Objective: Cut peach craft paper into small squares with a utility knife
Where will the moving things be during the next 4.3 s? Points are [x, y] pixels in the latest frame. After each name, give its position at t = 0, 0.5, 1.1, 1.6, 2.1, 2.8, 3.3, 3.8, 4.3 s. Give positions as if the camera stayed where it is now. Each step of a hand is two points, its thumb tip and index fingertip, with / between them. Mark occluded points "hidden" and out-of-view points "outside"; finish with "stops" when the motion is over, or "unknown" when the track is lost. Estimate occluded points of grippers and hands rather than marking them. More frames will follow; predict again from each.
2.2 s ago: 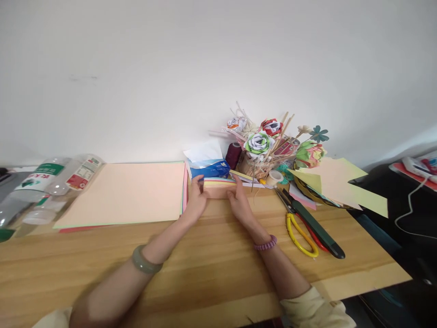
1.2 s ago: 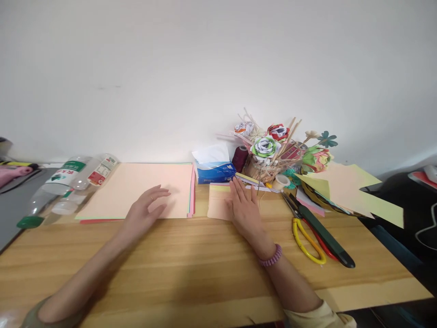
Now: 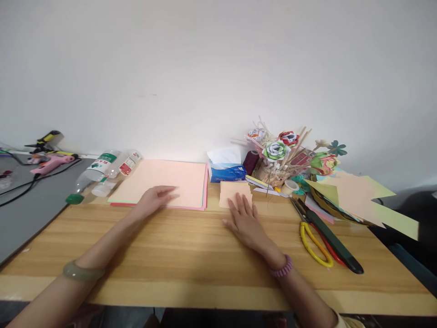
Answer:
large peach paper sheet: [166, 181] [162, 182] [163, 182] [162, 181] [162, 179] [158, 178] [156, 186] [158, 269] [158, 257]
left hand: [177, 198]/[178, 190] [175, 201]/[178, 197] [175, 198]/[175, 200] [173, 202]/[171, 199] [170, 204]/[173, 191] [169, 202]/[172, 190] [161, 211]/[171, 211] [155, 276]/[128, 297] [162, 255]/[146, 270]
right hand: [225, 219]/[228, 199] [237, 211]/[231, 204] [222, 224]/[215, 217] [199, 214]/[198, 195] [199, 202]/[195, 200] [195, 194]/[198, 194] [192, 222]/[187, 199] [224, 273]/[221, 282] [205, 258]/[204, 239]

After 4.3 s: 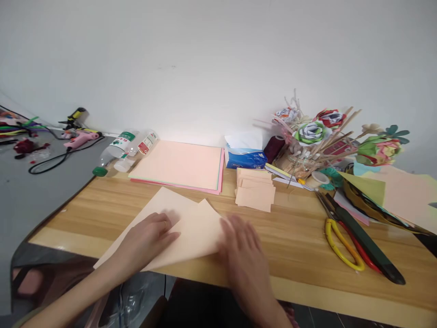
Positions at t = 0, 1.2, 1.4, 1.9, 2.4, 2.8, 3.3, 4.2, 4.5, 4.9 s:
large peach paper sheet: [176, 232] [162, 236] [163, 234] [163, 233] [163, 232] [167, 232] [180, 230] stops
left hand: [177, 232]/[162, 243] [166, 214]/[185, 203] [166, 214]/[184, 203] [165, 214]/[183, 204] [165, 212]/[185, 203] [167, 212]/[184, 202] [171, 222]/[183, 202] stops
right hand: [220, 241]/[219, 222] [172, 261]/[173, 224] [172, 260]/[173, 223] [171, 256]/[174, 219] [173, 255]/[175, 218] [176, 252]/[180, 219] [213, 277]/[210, 233] [241, 283]/[236, 233] [242, 274]/[237, 232] [237, 262]/[241, 225]

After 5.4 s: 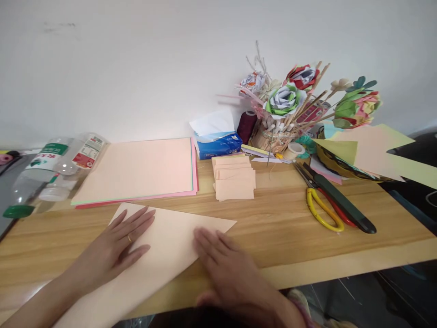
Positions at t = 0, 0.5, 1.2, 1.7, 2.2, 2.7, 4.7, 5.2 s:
large peach paper sheet: [154, 258] [149, 260] [152, 260] [197, 243] [194, 237] [191, 240] hidden hidden
right hand: [195, 304]/[195, 241] [200, 295]/[204, 232] [225, 265]/[226, 222] [209, 302]/[213, 243] [211, 281]/[210, 239] [211, 301]/[229, 233] unknown

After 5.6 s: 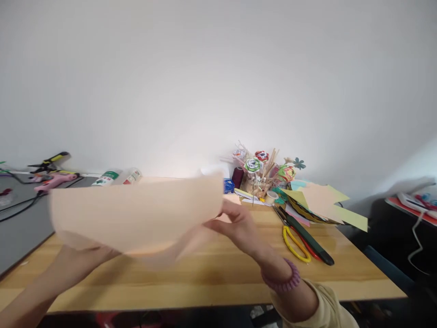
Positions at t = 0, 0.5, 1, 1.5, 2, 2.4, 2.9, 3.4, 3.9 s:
large peach paper sheet: [140, 219] [177, 271] [173, 261] [175, 234] stops
right hand: [206, 219]/[207, 222] [212, 242]/[201, 235] [209, 261]/[197, 249] [198, 246]/[198, 253] [197, 240]/[203, 251] [198, 241]/[203, 251] [198, 242]/[206, 250] [199, 242]/[204, 247] [200, 241]/[202, 246]

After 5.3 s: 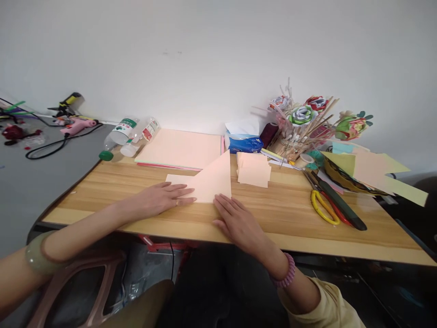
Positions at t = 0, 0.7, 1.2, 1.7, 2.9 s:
large peach paper sheet: [207, 184] [210, 184] [209, 180] [207, 184] [184, 182]
left hand: [176, 203]/[195, 201] [180, 200]/[201, 201] [190, 201]/[207, 199] [154, 211]/[177, 205] [189, 249]/[204, 239]
right hand: [214, 221]/[212, 202] [232, 224]/[230, 201] [209, 228]/[211, 201] [213, 225]/[213, 200] [328, 205]/[338, 196]

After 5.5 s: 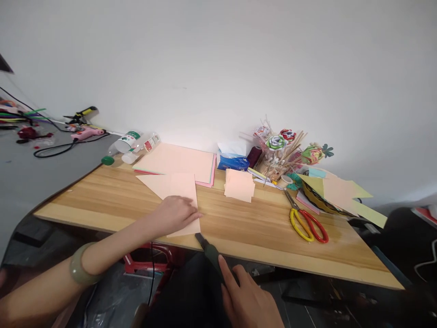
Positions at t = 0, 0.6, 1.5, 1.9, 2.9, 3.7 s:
dark green utility knife: [214, 259] [214, 255] [213, 250] [212, 246] [209, 241] [211, 238]
left hand: [199, 215]/[195, 214] [196, 209]/[194, 193] stops
right hand: [231, 286]/[220, 258] [229, 276]/[222, 255] [228, 270]/[222, 250] [226, 265]/[221, 247] [224, 260]/[220, 243] [224, 260]/[220, 239]

